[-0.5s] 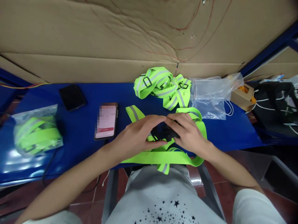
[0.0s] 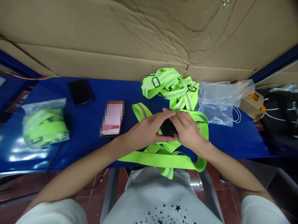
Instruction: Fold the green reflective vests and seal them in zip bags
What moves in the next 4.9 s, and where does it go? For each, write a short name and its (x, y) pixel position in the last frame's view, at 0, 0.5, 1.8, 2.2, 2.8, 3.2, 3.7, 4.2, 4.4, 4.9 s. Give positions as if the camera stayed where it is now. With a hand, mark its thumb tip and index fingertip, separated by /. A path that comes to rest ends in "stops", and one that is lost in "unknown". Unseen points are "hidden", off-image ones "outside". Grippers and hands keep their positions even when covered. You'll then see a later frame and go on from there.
green reflective strap vest: (168, 143) (170, 141) (165, 130) (162, 130) (171, 132) (167, 133) (166, 132) (164, 134) (165, 135) (166, 136)
left hand: (173, 140)/(175, 114) (179, 134)/(166, 93) (173, 128)/(171, 114) (171, 125)/(169, 114) (169, 145)/(182, 154) (164, 119)/(181, 130) (172, 129)/(173, 123) (153, 121)/(178, 126) (166, 126)/(171, 125) (169, 136)/(174, 119)
right hand: (176, 126)/(162, 111) (187, 145)/(175, 114) (171, 114)/(168, 103) (167, 123)/(166, 108) (184, 127)/(184, 119) (177, 135)/(170, 127) (172, 126)/(167, 117) (174, 130)/(166, 121) (172, 138)/(161, 123) (169, 132)/(164, 117)

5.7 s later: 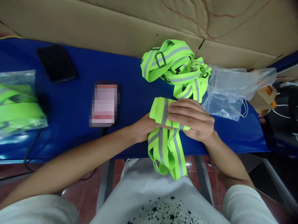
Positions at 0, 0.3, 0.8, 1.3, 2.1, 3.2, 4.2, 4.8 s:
green reflective strap vest: (168, 129) (169, 127) (170, 124) (176, 118) (170, 123) (174, 117) (170, 114) outside
left hand: (177, 129)/(176, 115) (174, 123)/(175, 112) (178, 126)/(172, 107) (185, 133)/(187, 119) (169, 123)/(176, 109) (156, 110)/(174, 93) (175, 130)/(180, 95) (207, 125)/(211, 120)
right hand: (179, 124)/(168, 120) (177, 124)/(167, 118) (173, 118)/(169, 98) (178, 110)/(181, 94) (180, 123)/(167, 118) (182, 121)/(180, 110) (168, 118)/(166, 104) outside

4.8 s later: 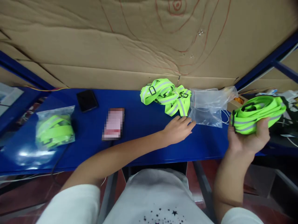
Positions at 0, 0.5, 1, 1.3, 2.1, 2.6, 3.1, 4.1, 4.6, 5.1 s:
green reflective strap vest: (257, 114) (239, 125) (200, 133) (192, 139) (200, 139) (203, 139) (193, 143) (184, 147) (178, 144) (166, 129)
clear zip bag: (206, 116) (203, 119) (158, 149) (167, 143) (165, 144) (164, 140) (159, 145) (154, 157) (149, 158) (144, 153)
left hand: (191, 131)/(193, 127) (194, 120)/(202, 115) (173, 193)/(202, 192) (160, 156)/(173, 150) (183, 164)/(183, 133) (185, 156)/(184, 126) (182, 156)/(177, 126) (176, 156)/(175, 141) (171, 145)/(169, 134) (166, 130)/(165, 131)
right hand: (262, 116)/(264, 106) (240, 126)/(244, 118) (199, 134)/(203, 124) (191, 140)/(195, 131) (201, 138)/(203, 131) (203, 136)/(205, 130) (189, 145)/(194, 137) (181, 154)/(184, 141) (177, 151)/(177, 139) (163, 129)/(164, 119)

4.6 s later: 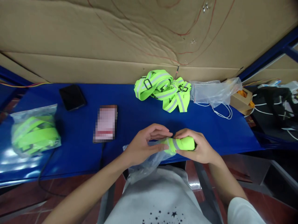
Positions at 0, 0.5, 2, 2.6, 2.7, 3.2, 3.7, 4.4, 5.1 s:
green reflective strap vest: (178, 145) (164, 129) (140, 143) (137, 146) (136, 152) (144, 141) (146, 135) (147, 130) (141, 131)
clear zip bag: (147, 161) (140, 155) (136, 148) (135, 148) (136, 153) (144, 139) (146, 132) (147, 126) (141, 127)
left hand: (171, 148)/(168, 134) (165, 131)/(163, 130) (155, 124)/(156, 113) (155, 128)/(154, 109) (156, 132)/(156, 110) (153, 119)/(154, 112) (147, 110)/(153, 113) (144, 107)/(147, 108) (141, 104)/(144, 108)
right hand: (178, 152)/(177, 140) (161, 129)/(162, 117) (153, 138)/(143, 119) (149, 137)/(142, 115) (148, 140)/(140, 119) (156, 119)/(153, 106) (160, 118)/(161, 117) (162, 113)/(163, 108) (159, 113)/(162, 116)

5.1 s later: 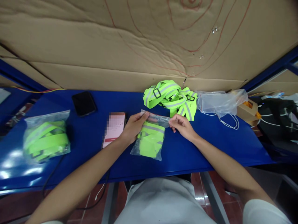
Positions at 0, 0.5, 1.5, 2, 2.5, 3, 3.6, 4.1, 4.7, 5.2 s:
green reflective strap vest: (151, 139) (151, 140) (156, 149) (157, 150) (159, 152) (158, 154) (102, 144) (66, 135) stops
clear zip bag: (150, 136) (151, 136) (155, 145) (156, 147) (157, 150) (157, 152) (101, 138) (64, 135) stops
green reflective strap vest: (161, 93) (161, 93) (161, 93) (161, 93) (161, 93) (161, 93) (161, 93) (161, 93) (169, 96) (156, 107)
left hand: (153, 112)/(154, 116) (152, 112)/(154, 119) (160, 120)/(161, 124) (157, 119)/(162, 121) (161, 125)/(162, 128) (161, 122)/(160, 131) (112, 144)/(70, 129) (78, 127)/(43, 105) (160, 104)/(165, 83) (165, 98)/(163, 92)
right hand: (169, 122)/(171, 124) (168, 121)/(170, 123) (166, 128)/(167, 129) (163, 129)/(166, 128) (164, 132)/(166, 130) (164, 130)/(166, 132) (165, 136)/(158, 137) (182, 120)/(177, 118) (174, 116)/(165, 100) (172, 108)/(174, 94)

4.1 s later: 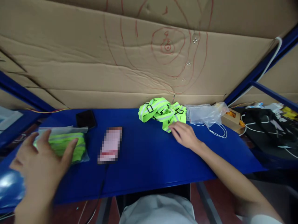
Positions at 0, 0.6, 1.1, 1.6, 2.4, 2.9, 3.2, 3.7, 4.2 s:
green reflective strap vest: (154, 109) (160, 111) (149, 120) (147, 116) (174, 150) (174, 156) (173, 156) (168, 142) (165, 135)
left hand: (80, 141)/(56, 123) (153, 118)/(157, 100) (155, 113)/(154, 107) (144, 116)/(146, 102) (152, 126)/(156, 118) (155, 128)/(158, 125) (153, 129)/(155, 127) (150, 108)/(156, 100) (163, 121)/(163, 106)
right hand: (172, 131)/(167, 129) (165, 128)/(157, 114) (162, 121)/(165, 108) (169, 111)/(165, 102) (185, 125)/(174, 112) (173, 136)/(167, 128) (174, 136)/(170, 130) (175, 110)/(171, 110) (169, 114)/(166, 107)

